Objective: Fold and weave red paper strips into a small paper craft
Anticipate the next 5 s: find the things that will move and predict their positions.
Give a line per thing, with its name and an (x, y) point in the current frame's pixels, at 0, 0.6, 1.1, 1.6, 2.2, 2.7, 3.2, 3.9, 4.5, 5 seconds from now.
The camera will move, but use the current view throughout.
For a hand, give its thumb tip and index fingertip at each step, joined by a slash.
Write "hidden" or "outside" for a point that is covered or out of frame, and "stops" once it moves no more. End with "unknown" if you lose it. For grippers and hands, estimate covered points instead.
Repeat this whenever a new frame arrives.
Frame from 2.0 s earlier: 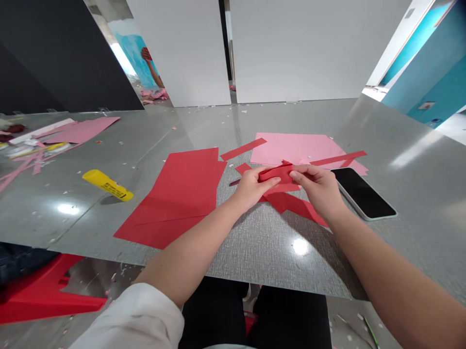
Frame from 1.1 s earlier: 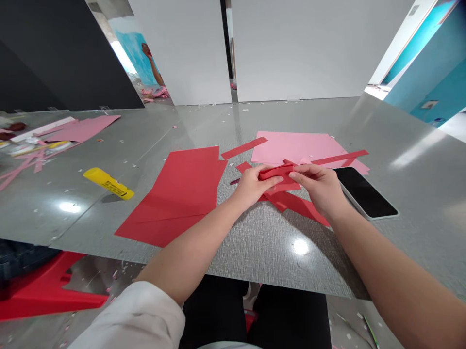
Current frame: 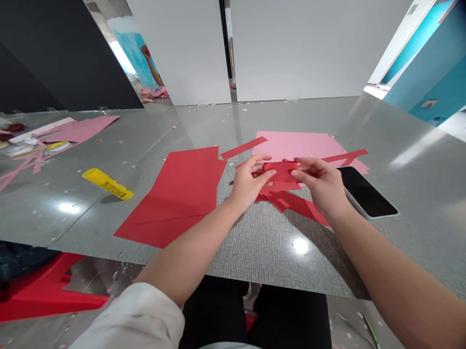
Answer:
left hand: (276, 171)/(272, 158) (277, 172)/(275, 167) (277, 173)/(276, 166) (276, 173)/(275, 166) (279, 175)/(277, 167) stops
right hand: (293, 172)/(296, 161) (294, 171)/(301, 170) (293, 172)/(301, 172) (291, 174)/(298, 175) (291, 175)/(294, 175) (294, 172)/(293, 174) (294, 173)/(294, 174) (293, 171)/(297, 170) (294, 172)/(303, 167) (293, 173)/(297, 165)

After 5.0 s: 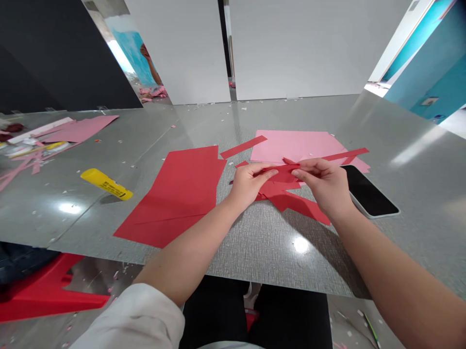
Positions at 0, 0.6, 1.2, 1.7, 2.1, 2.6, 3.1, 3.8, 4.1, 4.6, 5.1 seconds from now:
left hand: (278, 171)/(280, 166) (279, 171)/(282, 166) (280, 172)/(281, 170) (280, 171)/(282, 172) (276, 166)/(277, 166) (272, 165)/(274, 166) (278, 169)/(280, 170) (279, 171)/(282, 155) (279, 171)/(281, 174) (271, 162)/(278, 168) (274, 168)/(275, 162)
right hand: (294, 172)/(297, 164) (293, 174)/(294, 170) (295, 170)/(295, 170) (294, 169)/(296, 171) (287, 176)/(287, 179) (291, 171)/(288, 175) (289, 176)/(289, 177) (304, 168)/(304, 169) (304, 169)/(304, 169) (310, 169)/(305, 166) (300, 167)/(296, 164)

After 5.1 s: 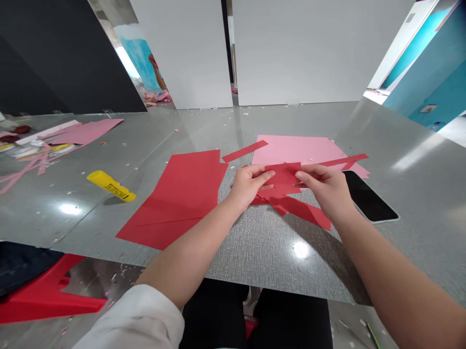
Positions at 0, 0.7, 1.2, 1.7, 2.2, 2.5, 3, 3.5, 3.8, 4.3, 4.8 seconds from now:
wide red paper strip: (283, 174) (287, 172) (285, 171) (283, 174) (282, 183) (291, 178) (284, 191) (288, 182) (286, 189) (283, 193) (280, 194)
left hand: (275, 172)/(276, 167) (277, 174)/(281, 168) (272, 176)/(271, 152) (273, 170)/(278, 166) (277, 168)/(283, 174) (284, 187)/(288, 185) (282, 183)/(283, 184) (279, 179)/(280, 181) (277, 181)/(279, 178) (279, 180)/(280, 175) (278, 179)/(279, 182)
right hand: (300, 171)/(297, 169) (300, 176)/(300, 172) (307, 169)/(301, 170) (300, 171)/(298, 173) (290, 181)/(291, 184) (307, 166)/(308, 169) (305, 168)/(303, 165) (292, 179)/(290, 178) (295, 180)/(293, 178) (291, 181)/(286, 178) (285, 186)/(283, 186)

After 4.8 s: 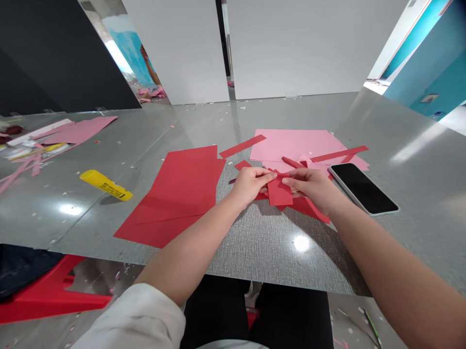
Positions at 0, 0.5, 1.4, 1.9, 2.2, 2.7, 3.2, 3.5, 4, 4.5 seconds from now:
wide red paper strip: (279, 189) (277, 185) (274, 183) (275, 182) (281, 194) (284, 195) (278, 186) (280, 173) (279, 177) (281, 180)
left hand: (276, 174)/(277, 177) (273, 170)/(273, 174) (271, 169)/(271, 170) (273, 170)/(273, 172) (282, 181)/(281, 185) (281, 180)/(282, 184) (274, 172)/(276, 176) (271, 169)/(270, 170) (275, 175)/(277, 175) (278, 180)/(280, 181)
right hand: (283, 181)/(282, 180) (280, 186)/(284, 191) (280, 188)/(282, 195) (281, 186)/(281, 188) (285, 179)/(284, 185) (287, 178)/(287, 184) (286, 177)/(283, 180) (287, 174)/(292, 179) (293, 167)/(290, 171) (293, 167)/(291, 171)

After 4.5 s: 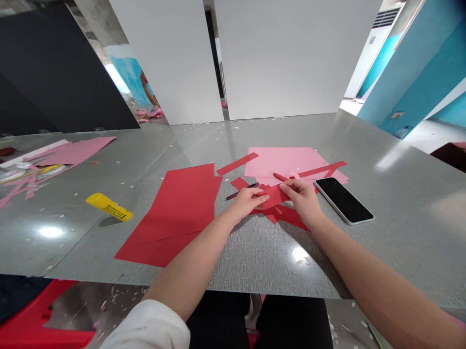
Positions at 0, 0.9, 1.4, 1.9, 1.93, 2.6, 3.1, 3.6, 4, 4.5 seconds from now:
wide red paper strip: (272, 196) (264, 197) (229, 178) (240, 192) (240, 192) (252, 182) (250, 183) (272, 215) (272, 208) (270, 201)
left hand: (270, 196)/(272, 197) (267, 191)/(267, 194) (232, 172)/(233, 174) (239, 181)/(240, 182) (239, 181)/(239, 180) (243, 180)/(248, 175) (249, 178)/(248, 176) (270, 196)/(274, 192) (269, 193)/(270, 182) (270, 192)/(271, 187)
right hand: (282, 184)/(280, 188) (269, 195)/(269, 198) (283, 186)/(285, 190) (269, 215)/(267, 210) (270, 214)/(267, 211) (281, 187)/(274, 183) (273, 207)/(271, 209) (283, 191)/(277, 191) (282, 188)/(275, 182) (277, 190)/(278, 192)

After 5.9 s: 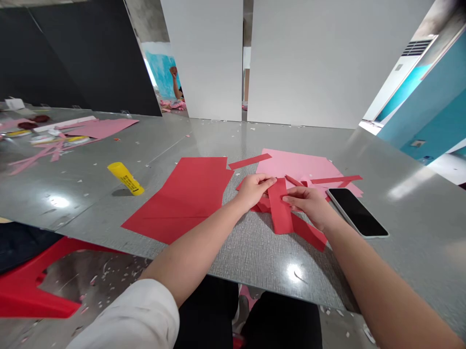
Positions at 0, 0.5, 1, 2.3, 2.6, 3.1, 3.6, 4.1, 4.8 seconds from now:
wide red paper strip: (280, 206) (281, 205) (280, 209) (286, 193) (286, 193) (281, 194) (286, 181) (278, 184) (285, 187)
left hand: (277, 180)/(279, 182) (275, 176)/(278, 179) (277, 182)/(278, 179) (282, 189)/(282, 189) (283, 188)/(283, 190) (280, 187)/(279, 183) (272, 176)/(270, 175) (278, 179)/(276, 179) (281, 180)/(284, 180)
right hand: (283, 198)/(282, 195) (282, 200)/(281, 200) (279, 202)/(280, 204) (291, 188)/(291, 192) (292, 188)/(291, 194) (292, 190)/(293, 195) (311, 177)/(306, 179) (294, 186)/(289, 182) (294, 185)/(299, 191)

